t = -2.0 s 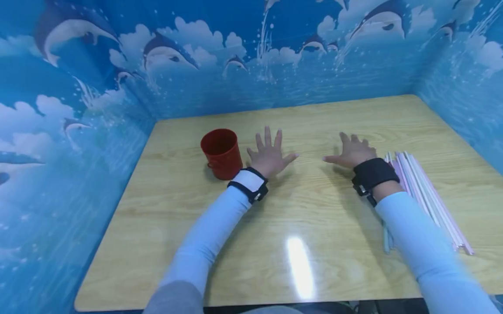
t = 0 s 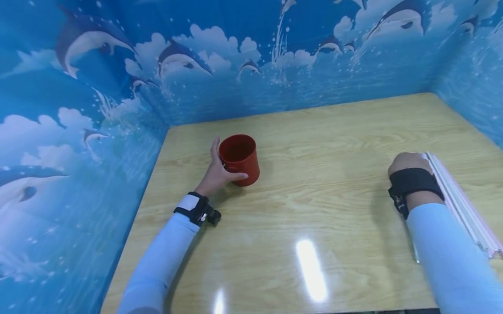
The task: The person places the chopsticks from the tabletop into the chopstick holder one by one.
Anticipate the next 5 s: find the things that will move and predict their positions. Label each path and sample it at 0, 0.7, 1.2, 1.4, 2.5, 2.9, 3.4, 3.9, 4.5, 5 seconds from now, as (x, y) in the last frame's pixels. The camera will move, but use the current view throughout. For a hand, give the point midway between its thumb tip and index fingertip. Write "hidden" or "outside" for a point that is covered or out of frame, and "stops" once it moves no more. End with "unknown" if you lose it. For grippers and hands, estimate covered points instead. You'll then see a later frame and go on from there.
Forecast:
red cup-shaped chopstick holder: (240, 160) (244, 161) (249, 161) (249, 162) (252, 166) stops
pale green chopstick: (412, 235) (385, 152) (280, 69) (260, 83) (263, 135) (273, 138) stops
light blue chopstick: hidden hidden hidden hidden (416, 201) (416, 201) (416, 201) (400, 191) (382, 180) (298, 52)
left hand: (230, 155) (239, 165) (244, 164) (245, 164) (248, 168) stops
right hand: (398, 173) (378, 121) (279, 47) (259, 62) (259, 122) (284, 123) unknown

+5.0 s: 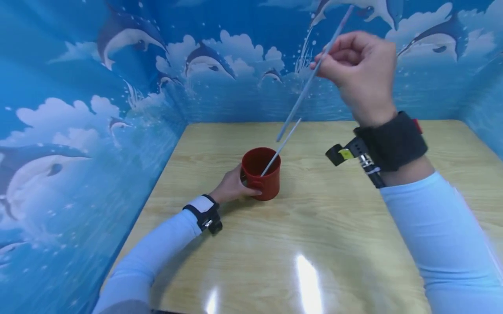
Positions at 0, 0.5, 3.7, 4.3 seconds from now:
light blue chopstick: (315, 73) (277, 142) (280, 152) (280, 152)
pink chopstick: hidden (425, 232) hidden (331, 84)
right hand: (320, 60) (277, 131) unknown

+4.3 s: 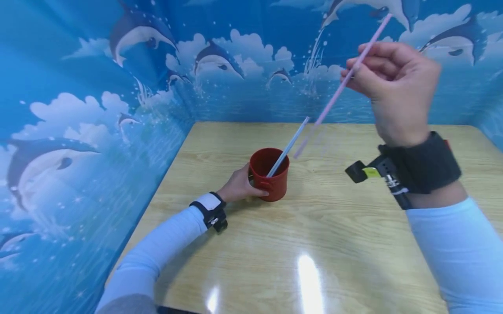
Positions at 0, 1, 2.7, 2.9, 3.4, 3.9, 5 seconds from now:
pink chopstick: (343, 85) (285, 147) (287, 150) (287, 150) (287, 150) hidden hidden
white chopstick: hidden (437, 239) (411, 231) (393, 194) (332, 79) (271, 141) hidden
right hand: (353, 65) (290, 132) (394, 196) (384, 166) (337, 72) (276, 133) unknown

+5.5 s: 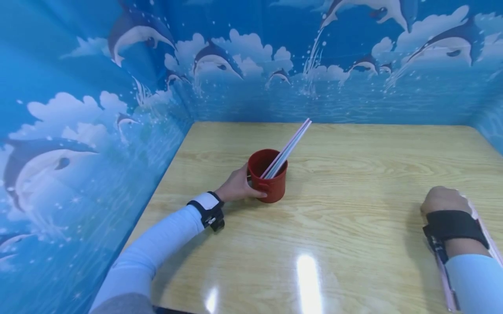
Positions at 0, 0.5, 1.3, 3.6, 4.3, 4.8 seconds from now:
pink chopstick: (432, 247) (424, 243) (315, 81) hidden hidden hidden
pale green chopstick: hidden hidden hidden hidden (317, 89) (278, 150)

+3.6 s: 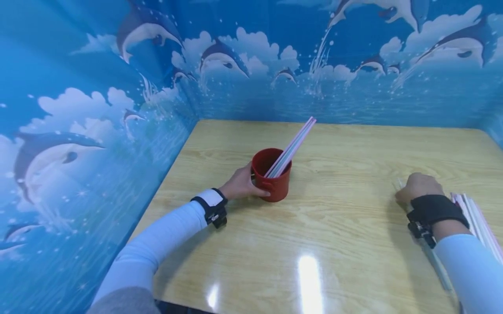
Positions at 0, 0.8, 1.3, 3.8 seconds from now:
pale green chopstick: hidden (324, 88) (282, 148) hidden

